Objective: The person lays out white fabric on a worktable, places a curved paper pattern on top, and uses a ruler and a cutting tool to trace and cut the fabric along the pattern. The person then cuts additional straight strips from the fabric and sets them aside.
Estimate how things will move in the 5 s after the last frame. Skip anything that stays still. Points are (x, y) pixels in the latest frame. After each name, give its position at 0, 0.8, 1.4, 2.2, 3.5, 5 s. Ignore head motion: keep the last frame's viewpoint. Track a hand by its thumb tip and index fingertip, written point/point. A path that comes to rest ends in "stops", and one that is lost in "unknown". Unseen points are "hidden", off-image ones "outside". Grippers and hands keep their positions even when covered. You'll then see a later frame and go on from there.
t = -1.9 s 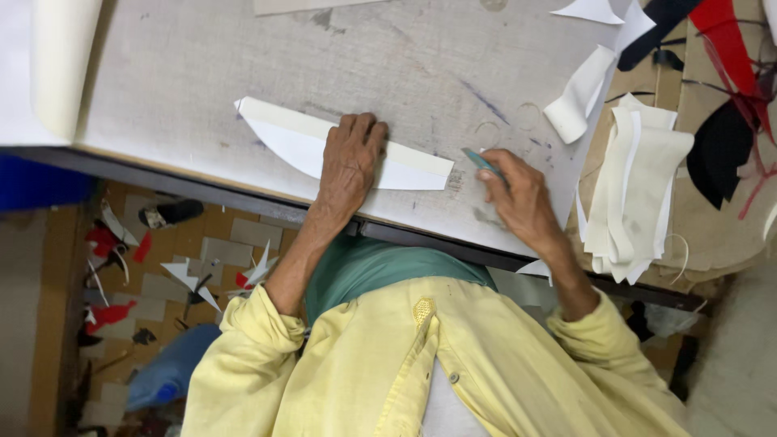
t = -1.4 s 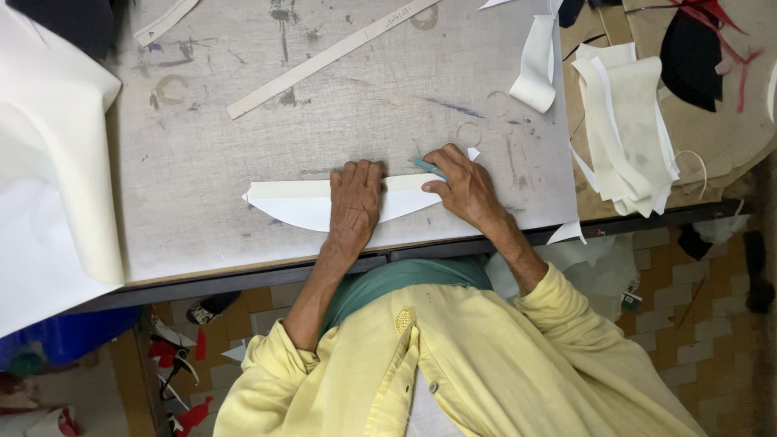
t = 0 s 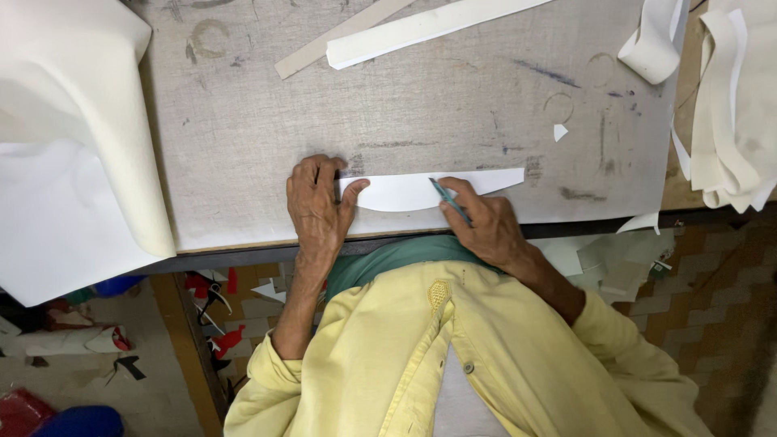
teal utility knife: (450, 200) (534, 155) (666, 94) (538, 152) (614, 121) (607, 154)
curved white fabric offcut: (407, 192) (448, 179) hidden hidden hidden hidden
long white fabric piece: (652, 42) (652, 42) (652, 42) (443, 171) (477, 154) (477, 154)
left hand: (368, 181)/(342, 166) (309, 169)/(295, 166) (343, 285)/(332, 271) (383, 175)/(320, 157) (391, 132)/(369, 95) outside
right hand: (445, 200)/(442, 180) (542, 165)/(547, 152) (608, 97)/(636, 83) (510, 159)/(510, 146) (603, 135)/(604, 122) (606, 145)/(598, 132)

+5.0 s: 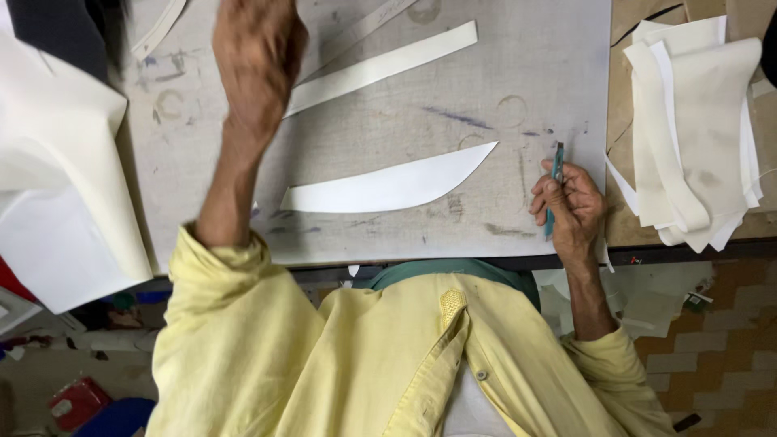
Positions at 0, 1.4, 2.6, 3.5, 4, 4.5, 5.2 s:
teal utility knife: (554, 188) (500, 165) (448, 214) (384, 202) (396, 199) (568, 184) (701, 272)
long white fabric piece: (395, 187) (395, 187) (395, 187) (395, 187) (395, 187) (395, 187) (657, 186)
brown cardboard template: hidden (398, 169) (425, 157) (446, 161) (433, 162) (419, 181) (421, 262)
left hand: (302, 17)/outside (346, 209)/(339, 180) (426, 170)/(442, 163) (420, 171)/(465, 153) (406, 183)/(435, 166) (372, 200)/(400, 162) (381, 260)/(402, 252)
right hand: (549, 180)/(546, 166) (483, 170)/(486, 146) (443, 231)/(444, 216) (405, 226)/(377, 204) (409, 212)/(374, 200) (573, 185)/(532, 170) (680, 250)/(719, 229)

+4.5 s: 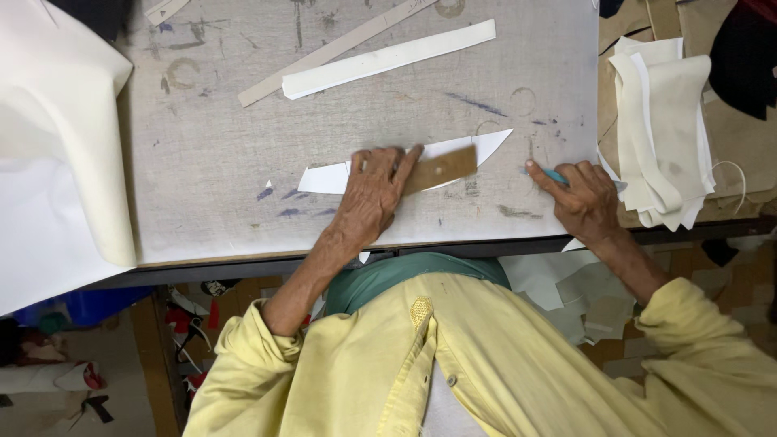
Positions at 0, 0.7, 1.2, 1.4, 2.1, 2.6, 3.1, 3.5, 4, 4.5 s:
teal utility knife: (559, 178) (676, 248) (645, 201) (636, 187) (602, 134) stops
narrow cream strip: (390, 57) (390, 57) (390, 57) (390, 57) (390, 57) (390, 57) (390, 57) (390, 57) (370, 59) outside
long white fabric piece: (425, 155) (651, 164) (776, 350) outside (553, 65) (545, 55) stops
brown cardboard template: (427, 171) (429, 249) (518, 290) (528, 232) (487, 142) stops
long grey ruler strip: (346, 44) (346, 44) (346, 44) (346, 44) (346, 44) (346, 44) (346, 44) (372, 28) (381, 16) hidden
triangular white fabric scrap: hidden hidden hidden outside outside (463, 31) (418, 142) (386, 219) stops
white fabric scrap with thin tail: hidden hidden hidden hidden outside outside (576, 6) (344, 257) (344, 257) hidden
left hand: (380, 189)/(413, 151) (389, 249)/(412, 238) (480, 259)/(512, 257) (483, 226)/(520, 215) (535, 61)/(530, 44) (527, 1)/outside outside/(550, 0) (342, 38)/(347, 29) (353, 12)/(355, 5) unknown
right hand: (564, 179)/(530, 164) (659, 229)/(691, 207) (759, 395)/(753, 378) (745, 347)/(774, 338) (607, 139)/(635, 110) outside outside (584, 105)/(593, 72) (427, 64)/(437, 42) outside

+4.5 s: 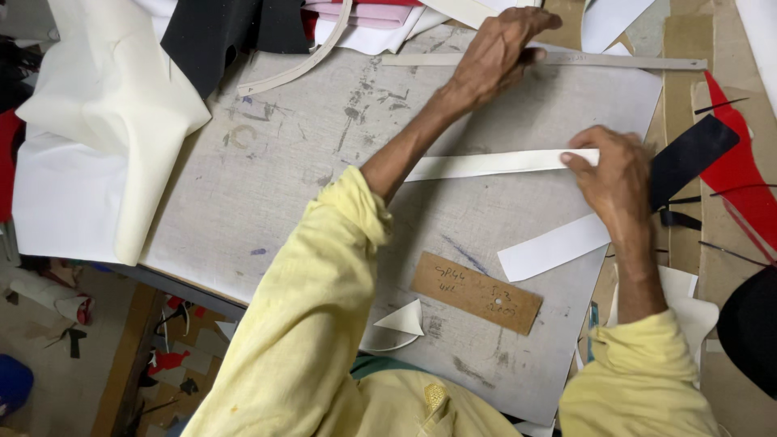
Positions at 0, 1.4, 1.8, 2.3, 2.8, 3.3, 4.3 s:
narrow cream strip: (492, 164) (470, 151) (518, 95) (503, 106) stops
narrow white fabric strip: hidden (451, 157) (510, 115) (529, 89) stops
large white fabric sheet: (103, 134) (103, 134) (107, 149) (120, 125) outside (267, 243) (237, 229)
triangular white fabric scrap: (402, 319) (402, 319) (402, 319) (343, 305) (290, 333) hidden hidden
right hand: (561, 164)/(576, 149) (484, 165)/(493, 141) (540, 122)/(568, 96) (313, 300)/(316, 270) (307, 292)/(301, 270) (528, 321)/(495, 282) (474, 297)/(476, 279)

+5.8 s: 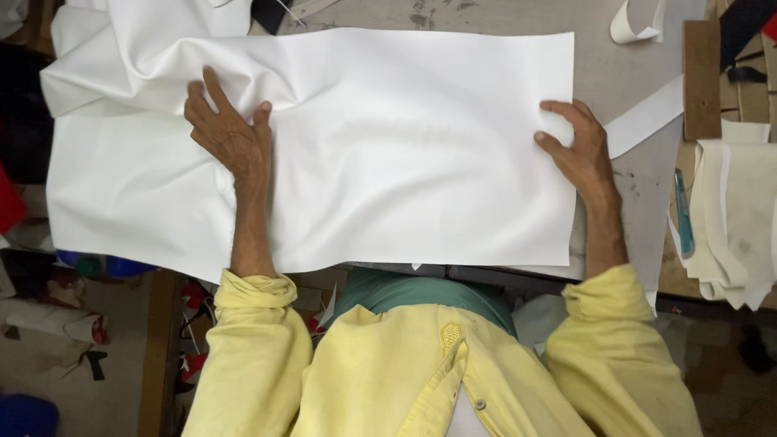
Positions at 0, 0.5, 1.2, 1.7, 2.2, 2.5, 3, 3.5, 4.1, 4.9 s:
teal utility knife: (682, 212) (682, 212) (682, 212) (685, 204) (687, 207) (762, 200) (615, 220) (551, 211) (564, 224) (562, 224)
narrow cream strip: (631, 27) (631, 27) (631, 27) (631, 27) outside outside (585, 164) (449, 215) (447, 219) (443, 220)
large white fabric sheet: (316, 146) (321, 124) (320, 136) stops
left hand: (275, 98)/(216, 75) (208, 20)/(183, 17) (351, 140)/(306, 104) (561, 189)/(583, 162) (608, 37)/(624, 21) (651, 31)/(641, 14) (534, 138)/(528, 119) (359, 197)/(355, 193) (364, 209)/(365, 201) (339, 199)/(342, 190)
right hand: (536, 140)/(542, 113) (564, 94)/(563, 67) (653, 208)/(661, 200) (661, 226)/(674, 219) (664, 235)/(673, 230) (722, 212)/(712, 203) (555, 226)/(552, 210) (519, 216)/(533, 220) (540, 221)/(547, 221) (535, 225)/(539, 220)

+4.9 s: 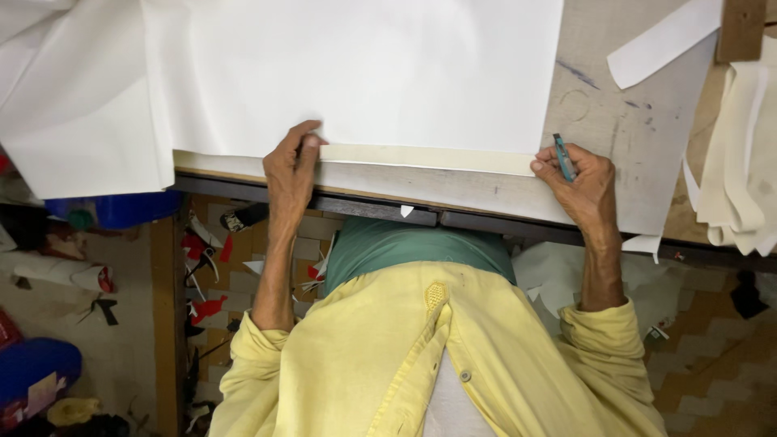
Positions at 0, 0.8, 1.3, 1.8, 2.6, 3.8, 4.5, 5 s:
teal utility knife: (565, 160) (563, 158) (568, 159) (473, 142) (417, 153) (523, 170) (583, 215) (464, 234)
left hand: (314, 138)/(318, 128) (330, 156)/(337, 151) (321, 159)/(327, 150) (371, 204)/(352, 171) (392, 210)/(378, 174) (466, 226)/(457, 179) (448, 214)/(452, 175) (348, 107)/(373, 91)
right hand: (535, 163)/(540, 158) (536, 166)/(544, 165) (556, 163)/(566, 141) (488, 150)/(471, 136) (368, 164)/(352, 146) (464, 175)/(457, 160) (577, 212)/(582, 202) (462, 247)/(473, 233)

